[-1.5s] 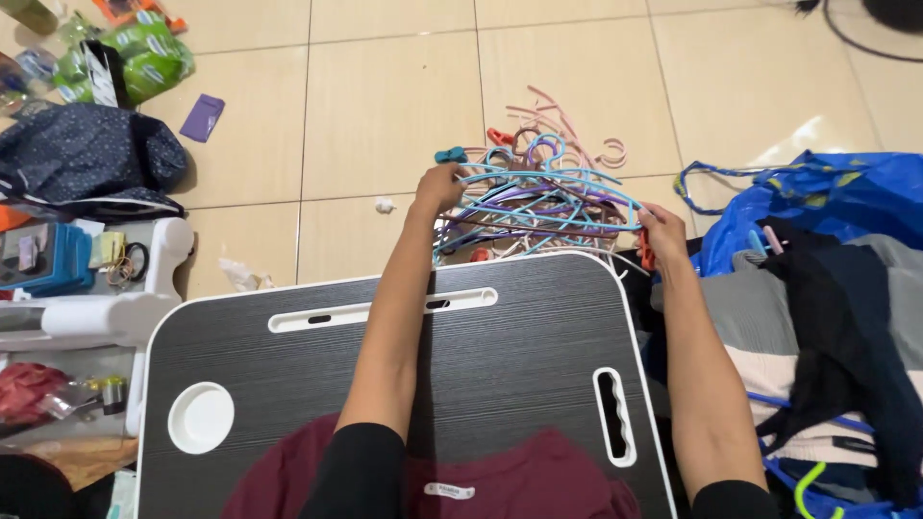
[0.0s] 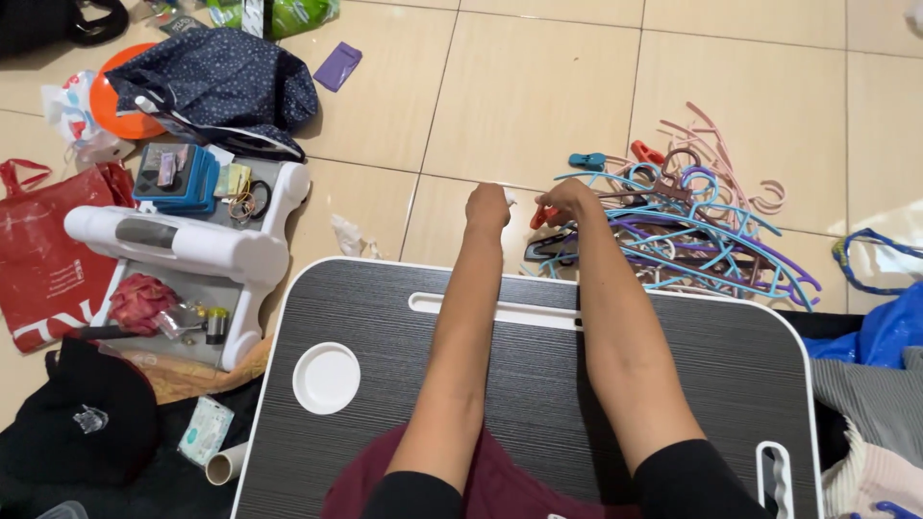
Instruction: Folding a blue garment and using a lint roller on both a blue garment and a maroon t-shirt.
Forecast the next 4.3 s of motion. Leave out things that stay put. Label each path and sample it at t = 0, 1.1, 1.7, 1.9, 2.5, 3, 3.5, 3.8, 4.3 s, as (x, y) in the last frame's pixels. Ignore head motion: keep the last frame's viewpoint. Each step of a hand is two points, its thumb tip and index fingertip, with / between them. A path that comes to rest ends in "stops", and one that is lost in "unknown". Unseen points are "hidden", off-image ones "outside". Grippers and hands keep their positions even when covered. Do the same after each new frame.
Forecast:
maroon Pull&Bear t-shirt: (498, 487) (530, 414) outside outside (543, 473) (531, 424) (533, 419) (534, 418) (513, 411)
red-orange clip: (545, 216) hidden hidden hidden hidden (467, 248) stops
left hand: (504, 206)/(499, 202) (429, 404)/(389, 363) outside unknown
right hand: (535, 201)/(540, 214) (670, 476)/(685, 443) outside unknown

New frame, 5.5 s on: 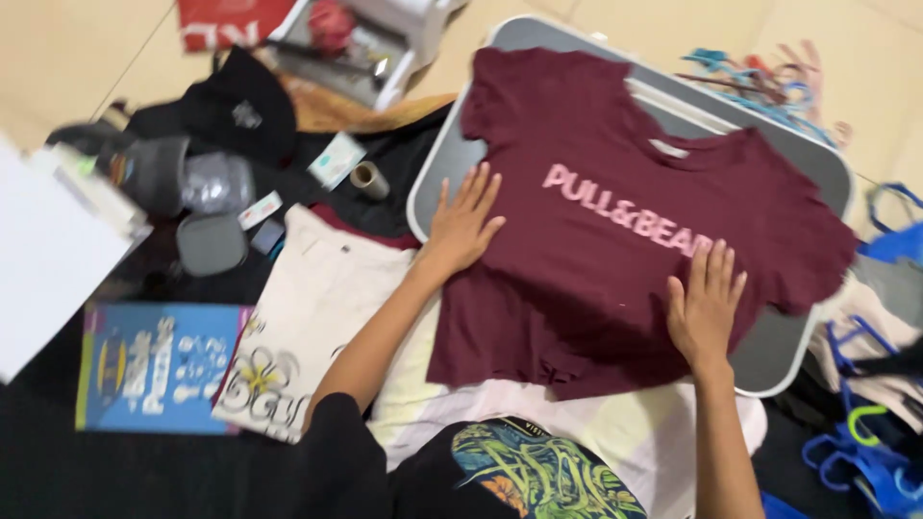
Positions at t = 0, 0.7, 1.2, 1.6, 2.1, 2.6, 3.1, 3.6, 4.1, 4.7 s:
maroon Pull&Bear t-shirt: (613, 231) (603, 248) stops
white lint roller roll: (369, 180) (369, 180) (369, 185) (408, 152) (564, 201) (598, 152) (586, 152) (609, 140) (679, 140) (624, 129)
left hand: (500, 220)/(495, 174) (352, 200)/(338, 183) (362, 182)/(360, 176) (391, 158)/(380, 151) (537, 192)/(537, 181) (570, 175)/(550, 108) stops
right hand: (664, 278)/(695, 241) (391, 206)/(380, 189) (387, 196)/(384, 185) (444, 161)/(447, 154) (573, 228)/(562, 207) (579, 185)/(599, 165) (566, 183)/(585, 154) (612, 160)/(618, 147) (668, 171)/(664, 152) (614, 157)/(608, 143)

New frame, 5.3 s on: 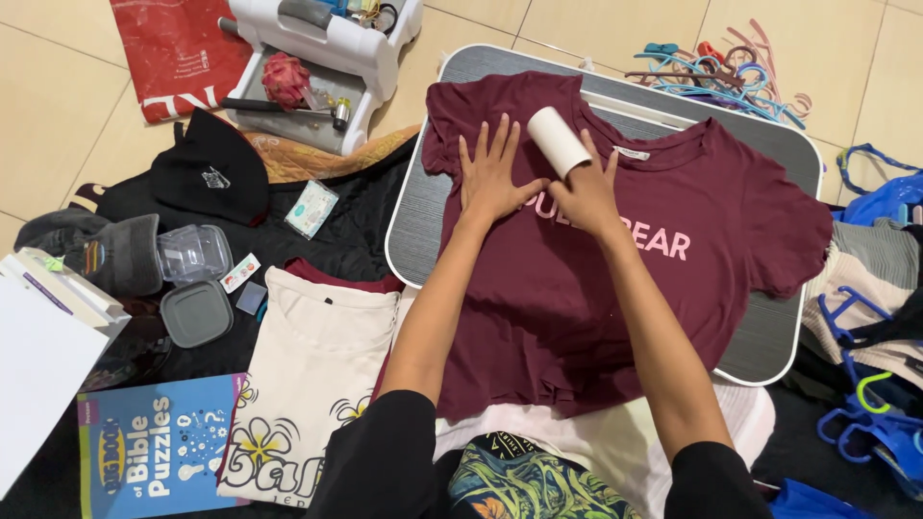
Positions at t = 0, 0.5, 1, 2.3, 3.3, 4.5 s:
maroon Pull&Bear t-shirt: (584, 252) (584, 252) (584, 252) (584, 252) (584, 252) (588, 225)
white lint roller roll: (558, 143) (569, 142) (760, 177) (727, 211) (720, 235) (830, 193)
left hand: (546, 186)/(513, 120) (549, 187)/(516, 122) (548, 184)/(514, 120) (549, 180)/(516, 118) (499, 215)/(496, 181) (456, 124)/(448, 118)
right hand: (557, 180)/(561, 151) (564, 183)/(568, 150) (710, 225)/(745, 183) (744, 228)/(732, 218) (690, 269)/(710, 245) (768, 219)/(803, 213)

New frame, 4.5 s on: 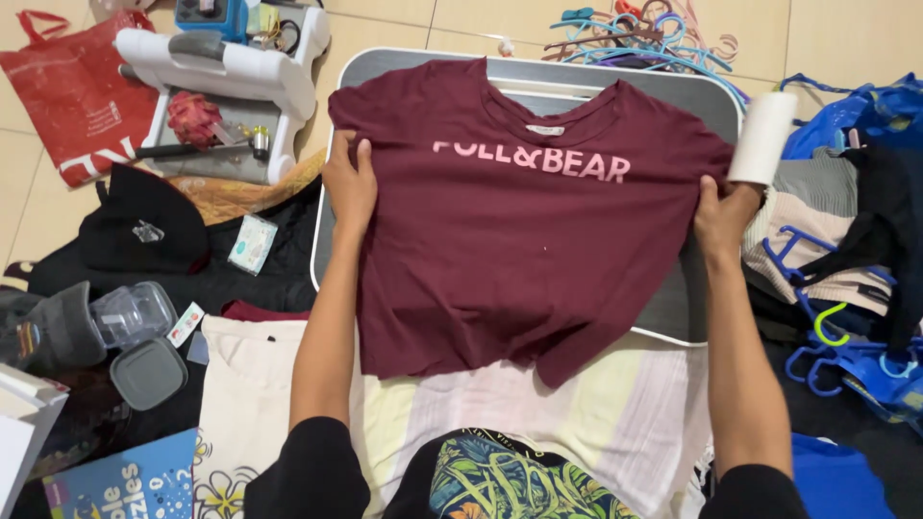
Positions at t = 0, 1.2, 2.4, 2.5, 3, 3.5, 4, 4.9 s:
white lint roller roll: (761, 138) (671, 279) (703, 299) (705, 299) (589, 266) (552, 273) (570, 264) (731, 249)
left hand: (364, 140)/(355, 135) (366, 259)/(350, 262) (332, 265)/(326, 267) (370, 263)/(357, 253) (541, 289)/(513, 225) (537, 293)/(508, 224) (538, 293)/(508, 224) (626, 282)/(622, 236)
right hand: (706, 175)/(740, 163) (604, 297)/(624, 302) (641, 334)/(658, 342) (636, 334)/(659, 335) (565, 307)/(580, 278) (535, 315)/(549, 281) (568, 299)/(573, 277) (747, 284)/(727, 252)

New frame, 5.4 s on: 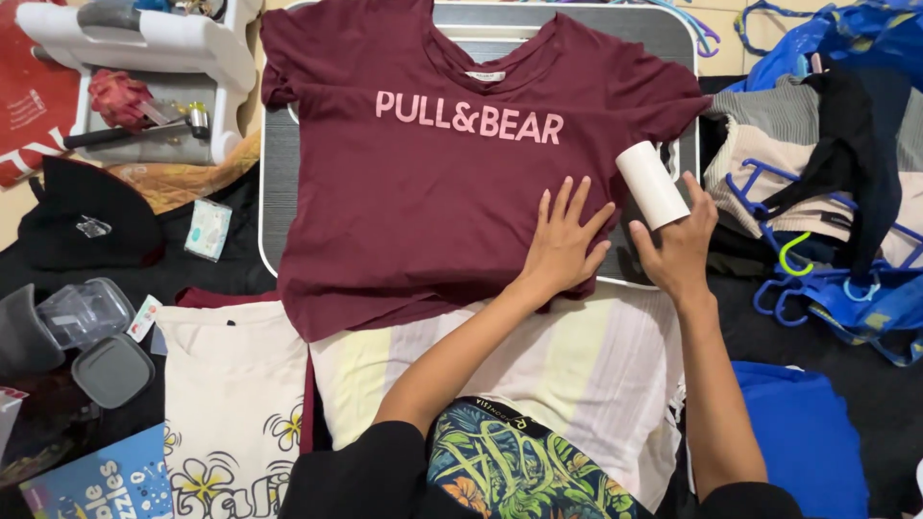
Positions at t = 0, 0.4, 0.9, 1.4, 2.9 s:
white lint roller roll: (652, 185) (631, 191) (647, 176) (687, 149) (489, 81)
left hand: (606, 244)/(612, 203) (607, 244)/(611, 201) (606, 243)/(610, 200) (608, 245)/(612, 202) (460, 133)/(431, 90)
right hand: (637, 224)/(654, 189) (620, 224)/(627, 189) (650, 205)/(651, 178) (726, 164)/(703, 150) (482, 137)/(482, 112)

